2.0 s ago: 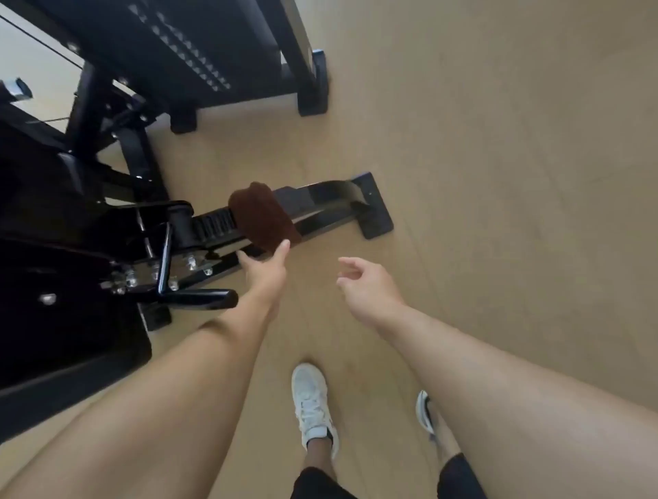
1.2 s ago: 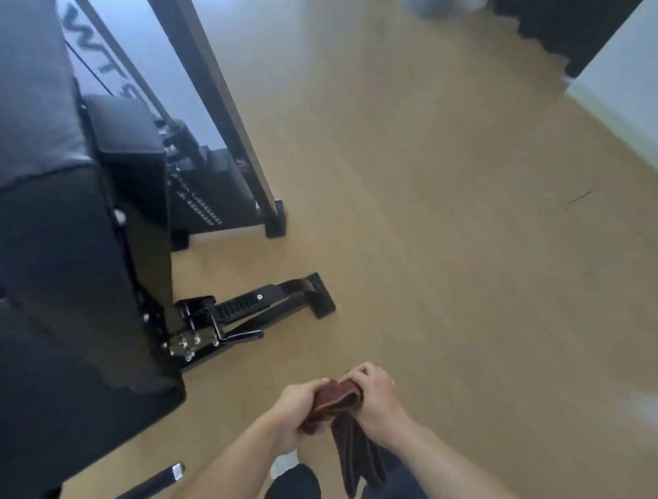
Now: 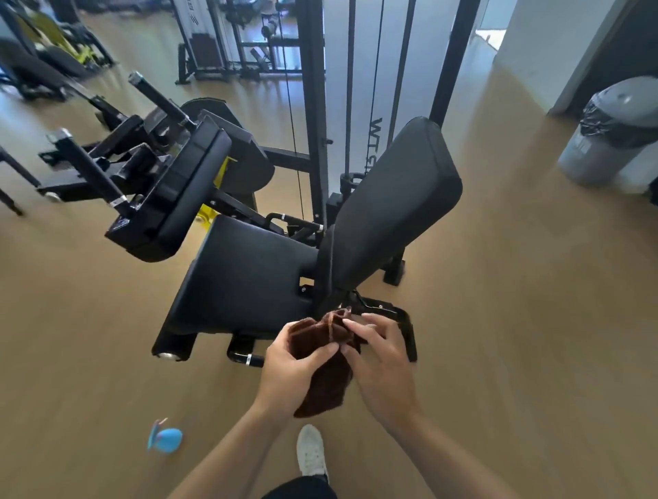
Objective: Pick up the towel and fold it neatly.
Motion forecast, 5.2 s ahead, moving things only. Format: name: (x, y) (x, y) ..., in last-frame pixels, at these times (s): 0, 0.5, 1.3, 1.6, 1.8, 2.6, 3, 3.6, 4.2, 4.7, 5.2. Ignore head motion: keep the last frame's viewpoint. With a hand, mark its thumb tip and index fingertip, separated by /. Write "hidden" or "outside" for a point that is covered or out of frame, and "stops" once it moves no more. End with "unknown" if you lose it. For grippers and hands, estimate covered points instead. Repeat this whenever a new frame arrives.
brown towel: (325, 368) (240, 407) (149, 367) (187, 362) (194, 354) (223, 361) (220, 358) (214, 366) (218, 350) (229, 356) (203, 347)
left hand: (336, 348)/(321, 328) (246, 382)/(236, 360) (155, 344)/(161, 332) (159, 328)/(172, 326) (133, 327)/(145, 332) (158, 331)/(169, 340) (208, 328)/(214, 334) (209, 340)/(228, 333) (209, 349)/(217, 340) (239, 322)/(241, 331) (185, 292)/(198, 299)
right hand: (344, 343)/(343, 326) (256, 356)/(242, 354) (166, 332)/(174, 334) (221, 310)/(220, 314) (262, 301)/(258, 304) (302, 316)/(304, 313) (230, 336)/(234, 333) (224, 349)/(229, 339) (247, 311)/(250, 301) (236, 315)/(253, 302) (252, 405)/(257, 391)

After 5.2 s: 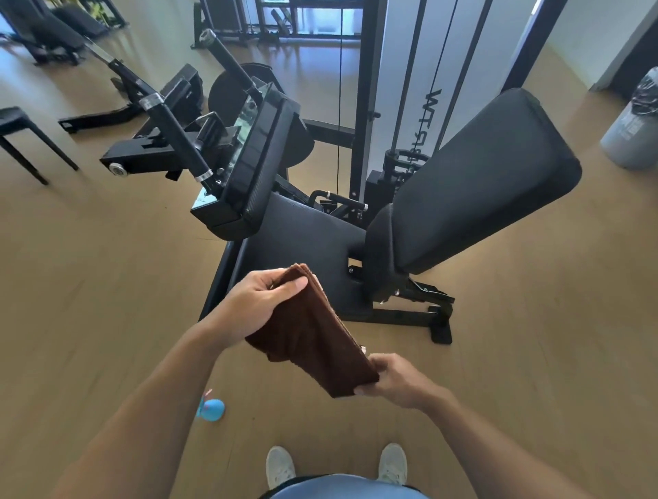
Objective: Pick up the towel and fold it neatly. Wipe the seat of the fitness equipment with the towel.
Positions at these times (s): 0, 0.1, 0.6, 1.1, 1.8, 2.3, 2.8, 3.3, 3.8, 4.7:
brown towel: (311, 332) (304, 327) (316, 344) (279, 346) (342, 262) (273, 277) (253, 281) (275, 234) (294, 222) (296, 232)
left hand: (301, 277)/(309, 283) (280, 270)/(290, 277) (287, 306)/(298, 304) (271, 321)/(276, 317) (305, 277)/(303, 268) (259, 277)/(256, 268) (239, 269)/(231, 262) (277, 247)/(273, 236) (278, 246)/(270, 233) (276, 248)/(267, 235)
right hand: (354, 390)/(353, 376) (360, 374)/(367, 370) (344, 313)/(344, 318) (306, 315)/(307, 298) (330, 264)/(342, 257) (267, 295)/(267, 274) (252, 293)/(248, 281) (274, 237)/(279, 224) (291, 229)/(287, 220) (305, 223)/(291, 224)

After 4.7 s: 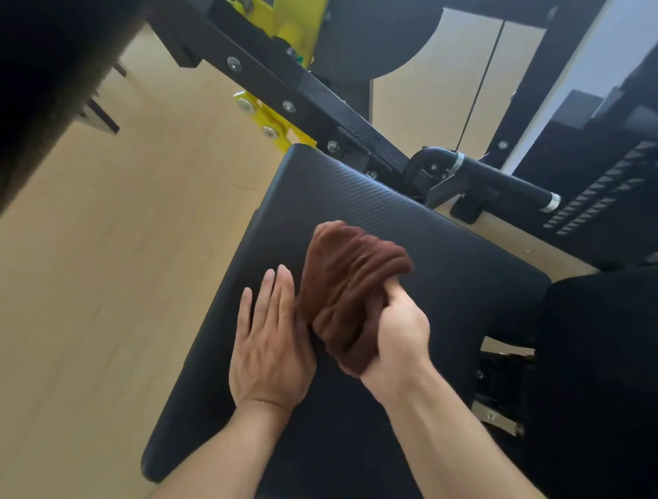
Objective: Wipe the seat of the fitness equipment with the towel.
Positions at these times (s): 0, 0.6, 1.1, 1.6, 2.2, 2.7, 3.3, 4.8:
brown towel: (347, 291) (361, 284) (395, 294) (344, 224) (315, 187) (385, 315) (432, 224) (410, 330)
right hand: (379, 267)/(341, 261) (407, 245)/(373, 239) (390, 282)/(394, 270) (310, 253)/(323, 208) (290, 217)/(286, 175) (362, 357)/(362, 312) (394, 225)/(416, 198) (368, 355)/(395, 310)

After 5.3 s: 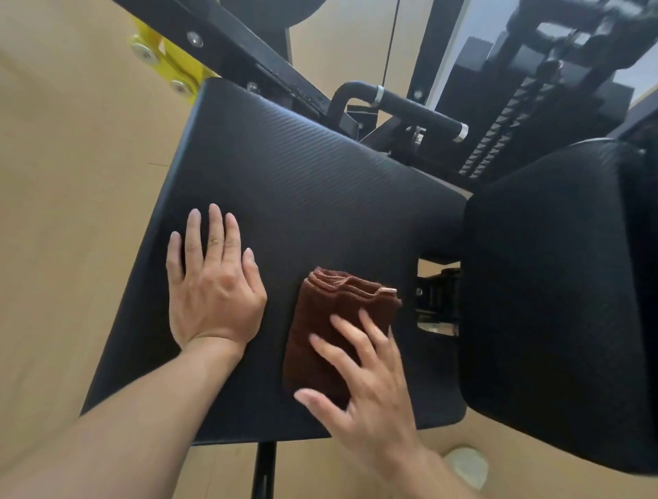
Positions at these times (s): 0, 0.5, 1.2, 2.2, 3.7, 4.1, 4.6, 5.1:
brown towel: (339, 329) (311, 180) (300, 168) (370, 242) (439, 413) (329, 382) (434, 211) (436, 194)
left hand: (243, 250)/(220, 215) (238, 251)/(218, 216) (236, 252)/(216, 217) (236, 252)/(218, 216) (238, 259)/(223, 218) (240, 259)/(227, 219) (263, 264)/(233, 225) (259, 264)/(230, 227)
right hand: (299, 383)/(315, 329) (288, 205)/(286, 170) (271, 191)/(274, 154) (357, 257)/(352, 238) (432, 410)/(457, 393) (297, 389)/(300, 352) (425, 216)/(441, 198) (435, 193)/(444, 183)

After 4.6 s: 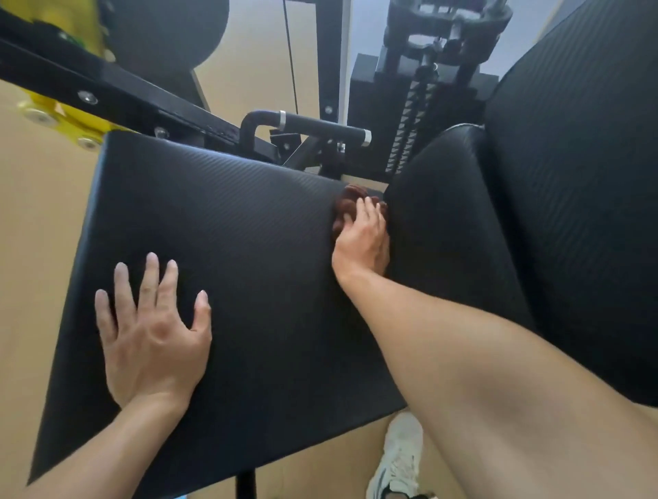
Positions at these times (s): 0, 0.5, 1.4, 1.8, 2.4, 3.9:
brown towel: (356, 211) (355, 195) (231, 311) outside hidden (29, 481)
left hand: (199, 296)/(162, 267) (196, 298)/(160, 269) (114, 314)/(64, 280) outside unknown
right hand: (348, 216)/(360, 198) (353, 194)/(361, 184) (191, 328)/(175, 319) outside unknown

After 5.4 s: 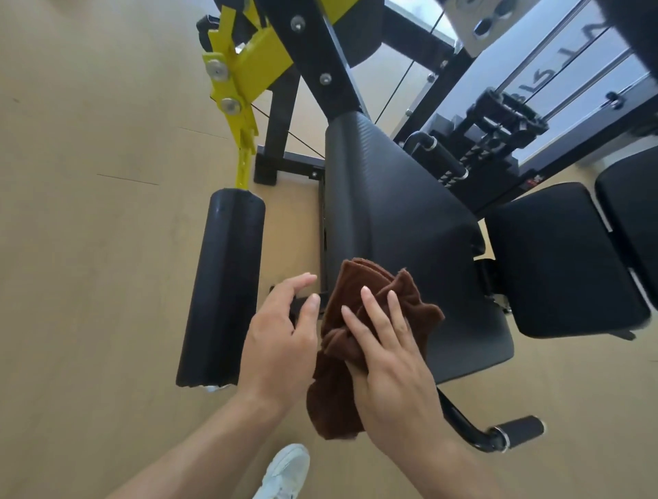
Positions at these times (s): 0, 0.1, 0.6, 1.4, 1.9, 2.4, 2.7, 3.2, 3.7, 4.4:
brown towel: (365, 334) (361, 313) (345, 184) (336, 153) (366, 276) (357, 214) (347, 154) (347, 167) (383, 310) (485, 336)
left hand: (316, 294)/(318, 271) (318, 293)/(319, 269) (372, 265)/(337, 233) (388, 289)/(338, 239) (316, 295)/(309, 269) (346, 252)/(315, 226) (320, 244)/(291, 219) (311, 273)/(290, 251) (398, 345)/(382, 306) (511, 360)/(466, 306)
right hand: (345, 349)/(342, 307) (351, 301)/(347, 266) (342, 157)/(347, 134) (323, 147)/(336, 116) (336, 302)/(336, 276) (344, 212)/(355, 176) (338, 144)/(346, 118) (338, 177)/(325, 153) (346, 366)/(353, 315) (509, 341)/(504, 310)

